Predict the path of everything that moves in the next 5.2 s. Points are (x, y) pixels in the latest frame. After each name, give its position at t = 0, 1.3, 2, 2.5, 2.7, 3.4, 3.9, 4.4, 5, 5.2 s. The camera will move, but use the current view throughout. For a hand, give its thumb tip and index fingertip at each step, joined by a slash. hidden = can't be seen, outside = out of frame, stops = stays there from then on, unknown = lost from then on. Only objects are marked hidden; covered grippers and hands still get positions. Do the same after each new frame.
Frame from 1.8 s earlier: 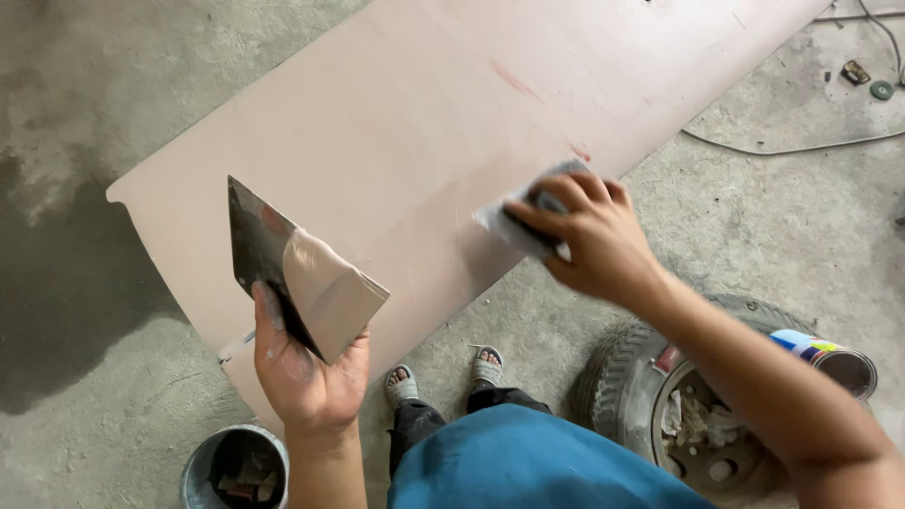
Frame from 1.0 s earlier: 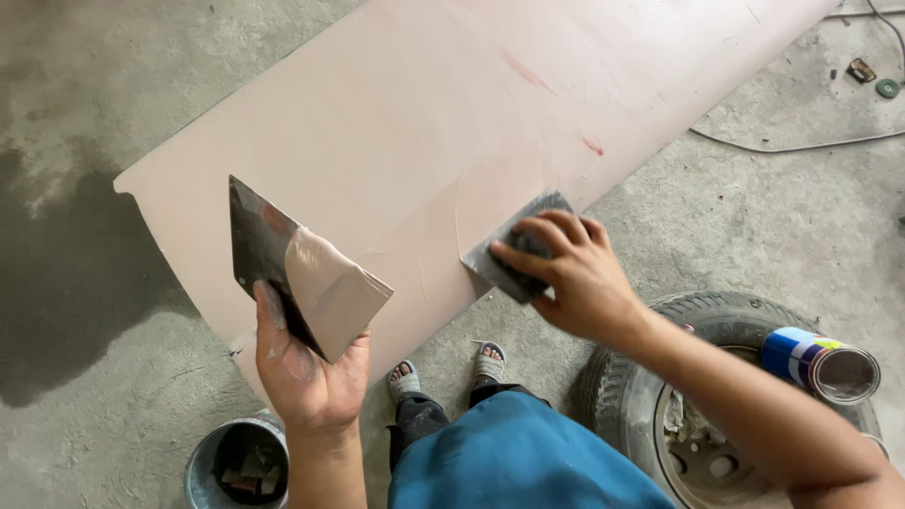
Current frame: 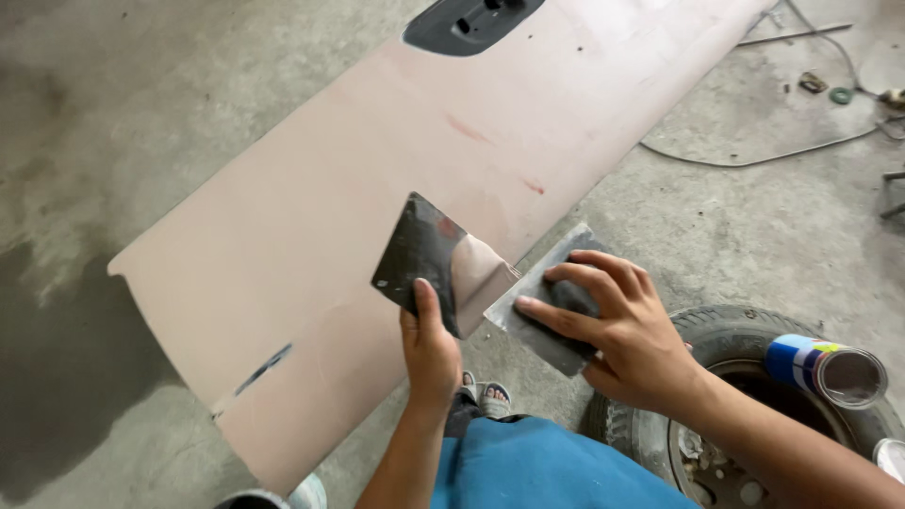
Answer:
metal plate with pink body filler: (441, 267) (342, 261) (328, 274) (319, 275) (323, 269) (308, 291) (308, 286) (318, 276) (486, 216) (431, 211)
filler spreader with black grip: (554, 300) (530, 240) (504, 164) (510, 203) (526, 245) (502, 175) (505, 219) (521, 281) (562, 243) (563, 212)
left hand: (417, 285)/(429, 259) (313, 282)/(325, 245) (294, 295)/(307, 260) (284, 296)/(297, 260) (292, 289)/(302, 254) (276, 315)/(286, 277) (274, 309)/(289, 274) (283, 300)/(300, 263) (470, 235)/(479, 220) (405, 229)/(418, 203)
right hand: (590, 346)/(524, 304) (533, 278)/(508, 248) (515, 182)/(492, 158) (525, 233)/(490, 207) (529, 277)/(503, 246) (506, 197)/(486, 169) (513, 249)/(483, 223) (529, 324)/(498, 288) (586, 282)/(536, 250) (575, 244)/(539, 217)

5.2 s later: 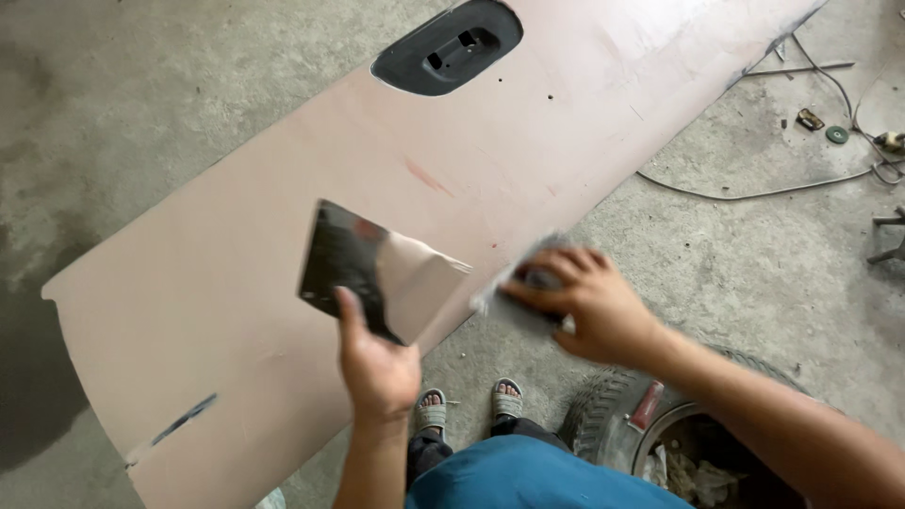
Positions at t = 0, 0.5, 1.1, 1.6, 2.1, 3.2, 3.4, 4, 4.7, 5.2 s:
metal plate with pink body filler: (379, 273) (309, 313) (328, 288) (378, 277) (301, 278) (293, 294) (278, 307) (254, 317) (370, 289) (430, 267)
filler spreader with black grip: (526, 284) (490, 205) (532, 302) (480, 280) (523, 211) (529, 315) (504, 229) (480, 250) (539, 314) (544, 291)
left hand: (345, 294)/(368, 261) (267, 337)/(287, 297) (283, 308)/(304, 273) (356, 305)/(367, 280) (266, 305)/(291, 268) (252, 317)/(278, 276) (235, 331)/(263, 289) (213, 345)/(239, 301) (332, 311)/(345, 279) (396, 286)/(412, 262)
right hand: (536, 320)/(498, 289) (506, 222)/(476, 201) (545, 351)/(509, 310) (529, 333)/(452, 290) (531, 237)/(492, 214) (537, 343)/(499, 309) (515, 255)/(485, 228) (490, 281)/(461, 251) (573, 368)/(512, 317) (575, 328)/(518, 297)

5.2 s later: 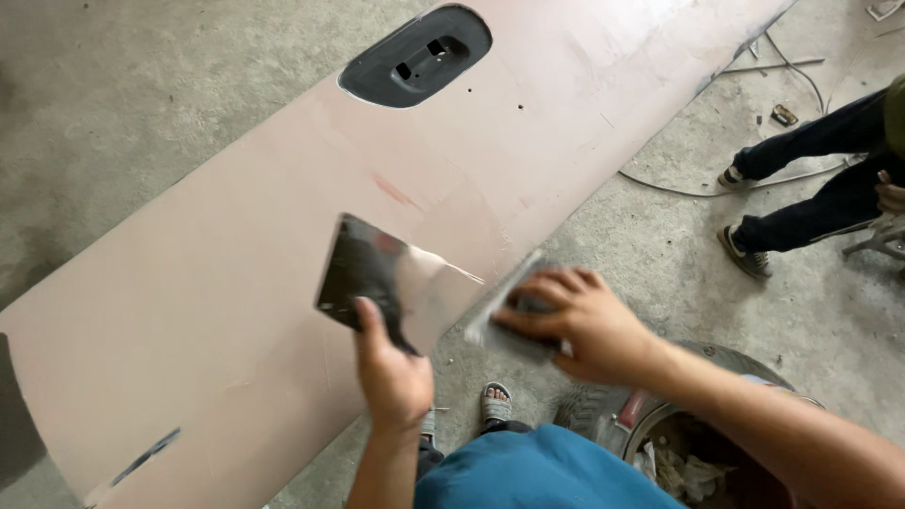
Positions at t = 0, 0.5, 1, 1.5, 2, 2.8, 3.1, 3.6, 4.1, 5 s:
metal plate with pink body filler: (399, 284) (335, 318) (334, 314) (332, 307) (309, 314) (320, 309) (430, 294) (402, 248) (371, 249) (382, 224)
filler spreader with black grip: (518, 305) (491, 180) (523, 286) (549, 267) (500, 185) (543, 323) (574, 308) (565, 262) (525, 150) (577, 213)
left hand: (362, 306)/(381, 278) (290, 335)/(315, 303) (289, 333)/(310, 299) (289, 328)/(312, 294) (265, 338)/(289, 301) (282, 337)/(306, 292) (402, 310)/(412, 283) (368, 266)/(388, 235) (333, 265)/(348, 230) (343, 236)/(357, 209)
right hand: (550, 342)/(490, 314) (504, 197)/(480, 178) (523, 319)/(500, 289) (544, 293)/(524, 265) (511, 203)/(489, 181) (547, 353)/(508, 316) (604, 355)/(552, 307) (577, 292)/(537, 264) (549, 162)/(512, 146) (574, 242)/(551, 209)

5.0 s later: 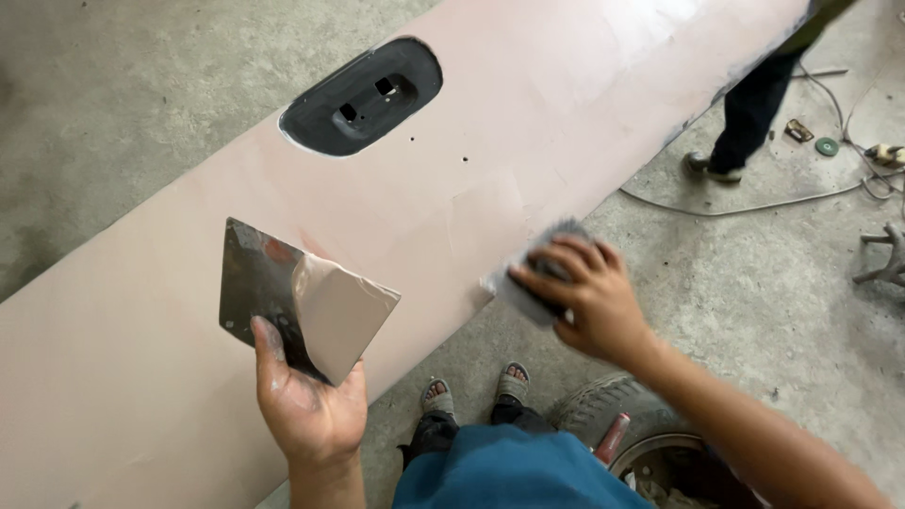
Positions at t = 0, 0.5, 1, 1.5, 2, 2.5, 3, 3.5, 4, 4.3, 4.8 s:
metal plate with pink body filler: (303, 301) (289, 308) (285, 311) (388, 294) (464, 266) (377, 275) (386, 252) (378, 253) (352, 261) (355, 260) (360, 260)
filler spreader with black grip: (540, 273) (494, 196) (512, 304) (577, 315) (576, 331) (538, 173) (563, 268) (567, 184) (530, 188) (545, 261) (570, 218)
left hand: (252, 321)/(276, 284) (239, 335)/(262, 296) (233, 336)/(258, 294) (346, 319)/(361, 278) (428, 276)/(445, 254) (337, 284)/(359, 251) (343, 260)/(365, 226) (334, 262)/(354, 232) (307, 273)/(330, 239) (310, 271)/(332, 240) (316, 271)/(339, 242)
right hand: (538, 303)/(511, 270) (506, 216)/(481, 190) (512, 340)/(485, 304) (603, 366)/(551, 314) (604, 361)/(547, 327) (557, 191)/(526, 170) (567, 303)/(542, 269) (570, 219)/(547, 180) (537, 216)/(517, 186) (541, 298)/(520, 260) (577, 250)/(549, 211)

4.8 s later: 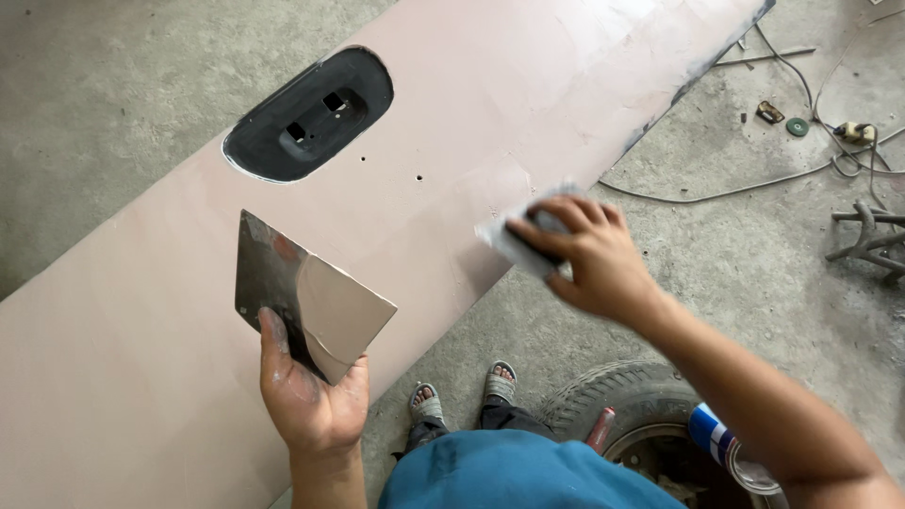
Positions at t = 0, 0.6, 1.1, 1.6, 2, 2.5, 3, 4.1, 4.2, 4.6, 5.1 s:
metal plate with pink body filler: (310, 298) (290, 313) (306, 314) (367, 304) (367, 304) (485, 289) (415, 243) (333, 269) (327, 270) (295, 291) (294, 284)
filler spreader with black grip: (532, 233) (493, 230) (530, 343) (540, 218) (554, 250) (609, 243) (559, 274) (548, 286) (557, 276) (510, 166) (522, 270)
left hand: (261, 315)/(285, 281) (243, 335)/(266, 294) (263, 334)/(287, 290) (332, 326)/(337, 290) (336, 327)/(346, 291) (450, 288)/(464, 262) (385, 255)/(387, 222) (292, 293)/(297, 251) (287, 292)/(296, 253) (252, 316)/(270, 271) (249, 310)/(271, 269)
right hand: (541, 265)/(510, 227) (499, 261)/(473, 230) (547, 366)/(502, 330) (559, 243)/(522, 214) (577, 259)/(532, 241) (623, 277)/(566, 250) (581, 303)/(527, 275) (556, 318)/(524, 285) (559, 302)/(531, 268) (524, 184)/(502, 158) (535, 301)/(499, 270)

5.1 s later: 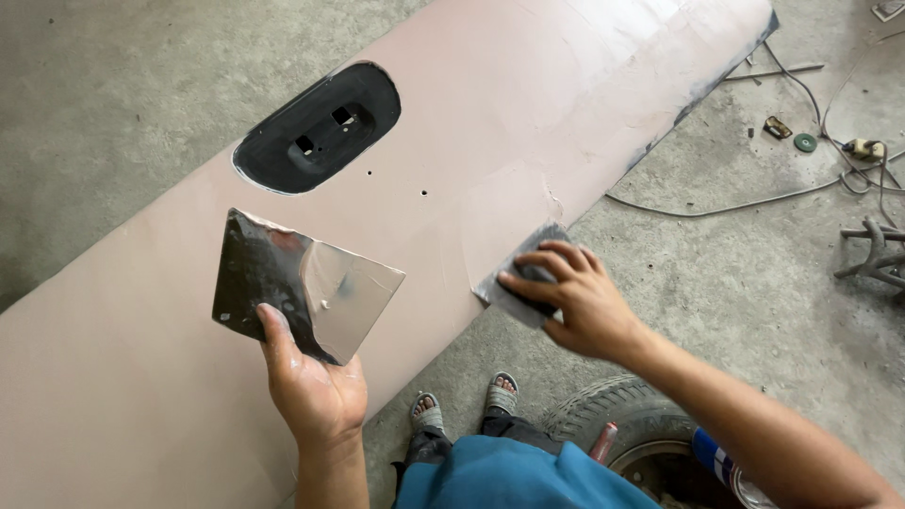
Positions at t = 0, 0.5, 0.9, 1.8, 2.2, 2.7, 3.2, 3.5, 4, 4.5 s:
metal plate with pink body filler: (303, 287) (409, 283) (505, 246) (352, 261) (358, 254) (350, 261) (335, 262) (339, 256) (477, 244) (539, 207)
filler spreader with black grip: (526, 277) (584, 311) (573, 291) (549, 174) (575, 255) (555, 180) (542, 201) (558, 267) (623, 263) (608, 270)
left hand: (259, 312)/(280, 272) (378, 298)/(381, 270) (495, 275)/(505, 252) (309, 279)/(328, 239) (316, 271)/(334, 232) (308, 279)/(322, 240) (298, 278)/(305, 239) (304, 271)/(314, 229) (449, 256)/(459, 237) (513, 210)/(521, 196)
right hand: (539, 308)/(503, 276) (624, 363)/(564, 307) (611, 322)/(545, 292) (567, 198)/(530, 178) (579, 288)/(549, 256) (567, 209)/(538, 181) (555, 232)/(524, 204) (556, 301)/(531, 267) (650, 303)/(601, 255) (646, 299)/(574, 273)

